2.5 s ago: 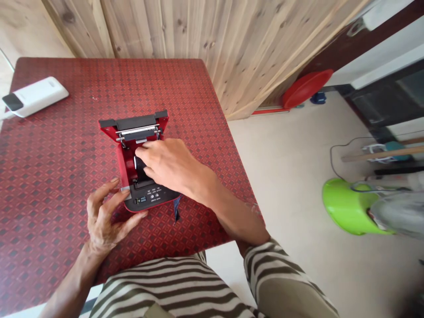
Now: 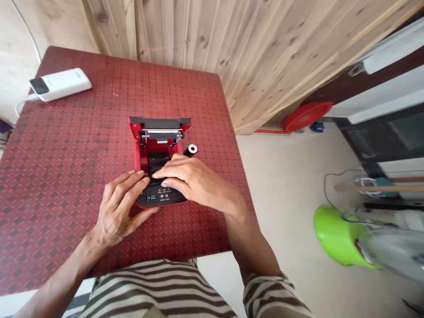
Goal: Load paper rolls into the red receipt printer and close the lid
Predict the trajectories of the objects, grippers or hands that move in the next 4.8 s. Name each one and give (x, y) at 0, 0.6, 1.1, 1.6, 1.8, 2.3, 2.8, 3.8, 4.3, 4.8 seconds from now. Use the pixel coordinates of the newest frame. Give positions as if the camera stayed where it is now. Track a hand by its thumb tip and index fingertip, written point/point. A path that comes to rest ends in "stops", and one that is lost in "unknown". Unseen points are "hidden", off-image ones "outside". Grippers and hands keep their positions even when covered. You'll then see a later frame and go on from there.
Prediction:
dark paper roll with bluish tail: (158, 165) (164, 168) hidden hidden hidden hidden hidden (172, 165) (192, 189) (194, 190)
left hand: (154, 207)/(148, 182) (160, 179)/(146, 125) (160, 204)/(158, 171) (161, 203)/(157, 172) (152, 204)/(146, 182) (147, 203)/(142, 186) (144, 200)/(141, 186) (158, 204)/(150, 177) stops
right hand: (162, 180)/(150, 183) (169, 185)/(158, 182) (173, 184)/(172, 173) (207, 163)/(202, 166) (204, 163)/(199, 166) (204, 164)/(200, 166) (206, 164)/(201, 164) (180, 169)/(174, 162) (193, 196)/(192, 185) (190, 156)/(189, 147)

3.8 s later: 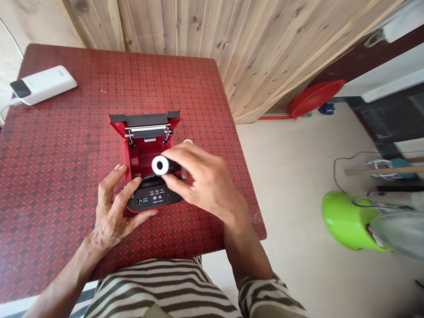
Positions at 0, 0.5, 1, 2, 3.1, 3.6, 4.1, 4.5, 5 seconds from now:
black paper roll with white end: (188, 141) (188, 141) (186, 145) (150, 163) hidden hidden hidden hidden hidden
dark paper roll with bluish tail: (163, 165) (189, 187) stops
left hand: (152, 206)/(139, 180) (149, 205)/(141, 180) (150, 205)/(141, 181) (152, 207)/(130, 175) (153, 209)/(133, 145) (153, 207)/(148, 172) (146, 208)/(132, 188) (140, 205)/(131, 193) (136, 204)/(127, 190)
right hand: (170, 169)/(163, 163) (189, 195)/(188, 184) (185, 153)/(184, 143) (155, 158)/(149, 164) (152, 193)/(150, 190) (165, 190)/(153, 186) (196, 155)/(193, 154) stops

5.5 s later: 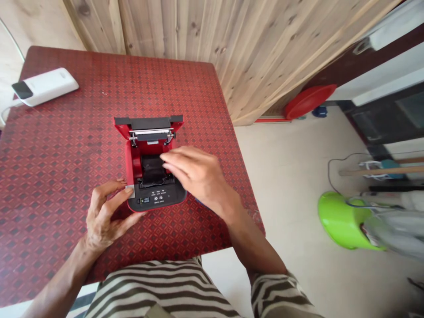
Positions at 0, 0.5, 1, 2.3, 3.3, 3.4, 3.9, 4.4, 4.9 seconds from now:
black paper roll with white end: (152, 166) (147, 164) (190, 142) stops
dark paper roll with bluish tail: (192, 188) (192, 188) (192, 188) (149, 165) (153, 168) (153, 169) hidden hidden hidden
left hand: (142, 206)/(130, 190) (143, 205)/(131, 188) (144, 205)/(129, 186) (144, 206)/(131, 188) (138, 209)/(120, 171) (131, 181)/(109, 134) (156, 216)/(150, 172) (154, 203)/(151, 174) (143, 205)/(134, 191)
right hand: (164, 164)/(159, 163) (152, 164)/(146, 163) (182, 147)/(188, 141) (151, 164)/(147, 167) (157, 186)/(152, 189) (160, 181)/(154, 186) (163, 190)/(157, 190) (197, 165)/(193, 161) (202, 157)/(200, 161)

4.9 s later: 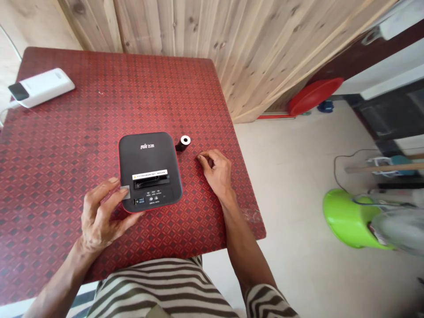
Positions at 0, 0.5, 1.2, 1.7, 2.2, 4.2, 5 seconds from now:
black paper roll with white end: (184, 142) (184, 142) (184, 142) (184, 142) (184, 142) (146, 164) (149, 169)
dark paper roll with bluish tail: hidden hidden (149, 167) (144, 165) (189, 164) (187, 183) (187, 183)
left hand: (139, 205)/(128, 192) (139, 205)/(127, 193) (138, 205)/(125, 192) (139, 205)/(126, 192) (137, 203)/(129, 191) (141, 206)/(131, 189) (142, 164)/(118, 111)
right hand: (200, 156)/(197, 160) (200, 155)/(198, 159) (202, 155)/(199, 158) (142, 164)/(144, 166) (181, 178)/(184, 159) (149, 162)/(146, 165) (158, 184)/(148, 186)

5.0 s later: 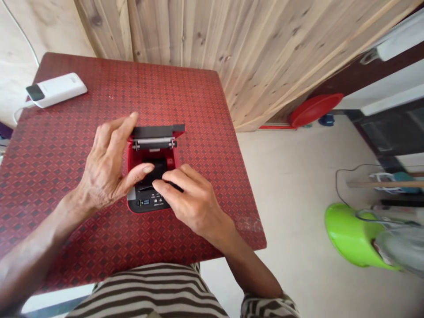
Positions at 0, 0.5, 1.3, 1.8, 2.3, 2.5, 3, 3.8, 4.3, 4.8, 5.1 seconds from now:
black paper roll with white end: (156, 170) hidden hidden hidden hidden (154, 167) (149, 166) (192, 145) stops
dark paper roll with bluish tail: (190, 187) (190, 187) (190, 187) (190, 187) (190, 187) (190, 187) (190, 187) (190, 187) (188, 183) (152, 166) (150, 167)
left hand: (151, 165)/(132, 114) (152, 206)/(150, 177) (142, 205)/(135, 193) (142, 207)/(133, 193) stops
right hand: (165, 186)/(154, 187) (167, 193)/(159, 190) (192, 158)/(188, 158) (193, 158)/(189, 158) (192, 158)/(189, 158) (195, 157)/(191, 157) (150, 160)/(146, 166) (184, 149)/(188, 144) (190, 190)/(184, 179) (160, 167)/(152, 168) (155, 162)/(152, 169)

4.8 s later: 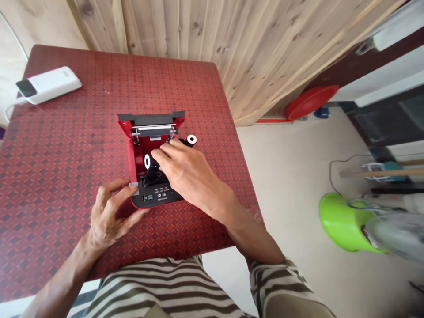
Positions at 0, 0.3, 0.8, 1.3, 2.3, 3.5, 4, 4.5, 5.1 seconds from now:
dark paper roll with bluish tail: (152, 162) (150, 163) (151, 162) (155, 165) hidden hidden (150, 162) (173, 167) (197, 173)
left hand: (144, 203)/(134, 187) (142, 204)/(132, 187) (144, 210)/(131, 188) (159, 179)/(139, 115) (153, 202)/(142, 179) (143, 203)/(134, 188) (144, 202)/(135, 188) (149, 201)/(144, 183) (150, 201)/(145, 183)
right hand: (160, 162)/(152, 164) (154, 158)/(151, 165) (159, 181)/(147, 183) (167, 182)/(159, 183) (194, 158)/(190, 162) (192, 159)/(189, 163) (157, 160)/(153, 160) unknown

